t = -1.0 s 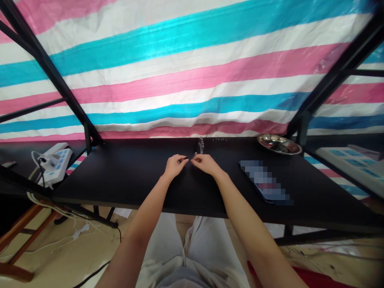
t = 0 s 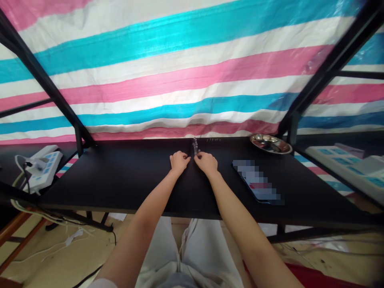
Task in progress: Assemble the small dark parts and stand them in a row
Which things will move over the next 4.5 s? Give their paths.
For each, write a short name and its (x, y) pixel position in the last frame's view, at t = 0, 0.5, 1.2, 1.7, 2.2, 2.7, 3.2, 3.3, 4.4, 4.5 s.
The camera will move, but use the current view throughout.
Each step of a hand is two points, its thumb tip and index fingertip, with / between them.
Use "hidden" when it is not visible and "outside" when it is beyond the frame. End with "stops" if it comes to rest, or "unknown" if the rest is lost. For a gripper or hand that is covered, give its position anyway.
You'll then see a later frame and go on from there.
left hand: (190, 158)/(188, 158) (190, 157)/(188, 157) (184, 161)/(182, 158) (185, 161)/(190, 151) (184, 158)/(184, 157) (182, 157)/(182, 155) (180, 156)/(181, 155) (180, 156)/(181, 154) (183, 158)/(189, 152) (182, 157)/(187, 151)

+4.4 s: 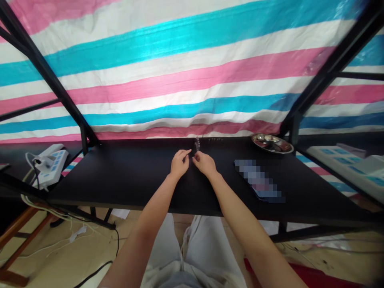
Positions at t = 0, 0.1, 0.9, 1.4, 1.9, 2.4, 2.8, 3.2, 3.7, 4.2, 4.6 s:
small black tube part: (188, 154) (188, 154) (187, 153) (188, 153) (187, 153) (182, 150) (142, 148) stops
left hand: (187, 156)/(192, 150) (186, 155)/(191, 150) (185, 153)/(185, 153) (187, 154)/(187, 154) (190, 155)/(188, 155) (185, 153)/(184, 155) (146, 151)/(145, 151) (145, 155)/(144, 156) (146, 155)/(143, 156) (162, 158)/(160, 158) (190, 161)/(192, 149)
right hand: (194, 158)/(194, 159) (193, 158)/(194, 159) (193, 157)/(192, 155) (193, 157)/(191, 153) (190, 156)/(189, 153) (187, 161)/(184, 151) (189, 158)/(186, 152) (190, 157)/(187, 152) (204, 153)/(205, 150) (198, 156)/(200, 155) (198, 154)/(200, 153)

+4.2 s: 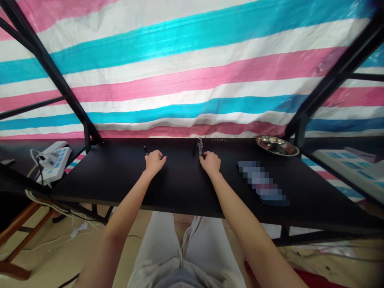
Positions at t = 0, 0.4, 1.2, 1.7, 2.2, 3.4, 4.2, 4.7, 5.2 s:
small black tube part: hidden hidden (186, 150) (184, 152) (185, 153) (183, 155) (153, 149) (149, 149) (149, 150)
small translucent gray tube: (200, 152) (201, 151) (200, 151) (193, 153) (193, 156) hidden hidden hidden hidden
left hand: (165, 157)/(162, 157) (193, 161)/(195, 149) (187, 153)/(187, 152) (183, 154)/(182, 153) (184, 154)/(183, 152) (186, 158)/(185, 159) (155, 152)/(154, 151) (151, 153)/(149, 152) (152, 153)/(150, 153)
right hand: (201, 156)/(203, 155) (201, 154)/(203, 154) (200, 154)/(201, 154) (196, 157)/(197, 159) (194, 158)/(195, 160) (189, 160)/(189, 161) (188, 159)/(186, 159) stops

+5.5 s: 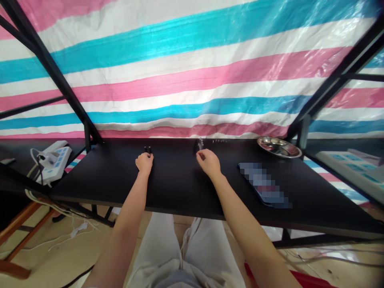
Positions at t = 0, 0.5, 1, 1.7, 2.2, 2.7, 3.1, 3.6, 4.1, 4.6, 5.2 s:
small black tube part: hidden hidden hidden (171, 157) (171, 157) (174, 154) (179, 154) (180, 155) (183, 156) (182, 156) (179, 157)
small translucent gray tube: hidden hidden hidden (200, 148) (193, 150) (190, 153) (189, 153) (191, 152) (189, 155) hidden hidden
left hand: (152, 154)/(151, 156) (191, 159)/(195, 147) (193, 152)/(193, 153) (173, 157)/(174, 156) (174, 157)/(174, 156) (173, 155)/(172, 155) (176, 156)/(174, 155) (177, 155)/(176, 155) (181, 158)/(179, 156) (181, 157)/(180, 154) (184, 161)/(182, 159)
right hand: (199, 155)/(197, 156) (199, 159)/(200, 153) (198, 158)/(199, 152) (196, 158)/(198, 151) (191, 161)/(190, 156) (196, 154)/(193, 153) (197, 152)/(195, 151) (197, 152)/(196, 151) (191, 155)/(191, 155) (188, 157)/(187, 157) (185, 160)/(186, 161)

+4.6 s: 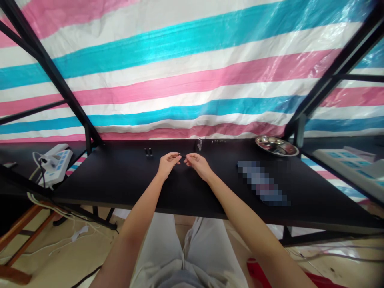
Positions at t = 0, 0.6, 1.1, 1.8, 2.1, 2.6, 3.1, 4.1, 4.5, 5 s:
small black tube part: (182, 156) (179, 158) (156, 153) stops
left hand: (181, 157)/(179, 155) (183, 161)/(182, 159) (158, 155)/(157, 156) (158, 155)/(156, 155) (157, 155)/(156, 155) (157, 155)/(156, 157) (193, 157)/(194, 145) (177, 155)/(176, 154) (178, 159)/(176, 157) (177, 158)/(175, 157)
right hand: (187, 157)/(187, 157) (184, 160)/(185, 161) (184, 160)/(185, 161) (184, 159)/(184, 161) (184, 160)/(184, 161) (194, 153)/(195, 154) (204, 150)/(204, 151) (193, 156)/(198, 151) (192, 155)/(196, 149) (193, 157)/(194, 151)

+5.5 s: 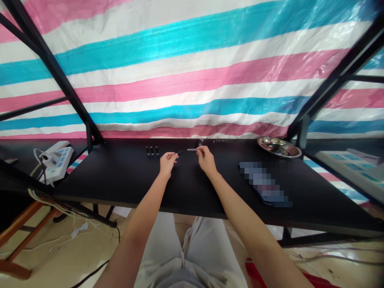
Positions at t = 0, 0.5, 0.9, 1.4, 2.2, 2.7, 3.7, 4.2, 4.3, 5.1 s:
small black tube part: (178, 153) (180, 153) (180, 153) (182, 154) (182, 154) (181, 153) (162, 150) stops
left hand: (177, 154)/(175, 155) (178, 155)/(177, 155) (177, 154)/(176, 155) (179, 155)/(179, 153) (185, 157)/(182, 156) (186, 159)/(184, 159) (164, 153)/(162, 151) (164, 153)/(162, 152) stops
right hand: (198, 151)/(196, 150) (194, 152)/(195, 151) (195, 152)/(194, 151) (193, 153)/(193, 153) (188, 158)/(185, 154) (187, 163)/(182, 154) (189, 164)/(184, 155) stops

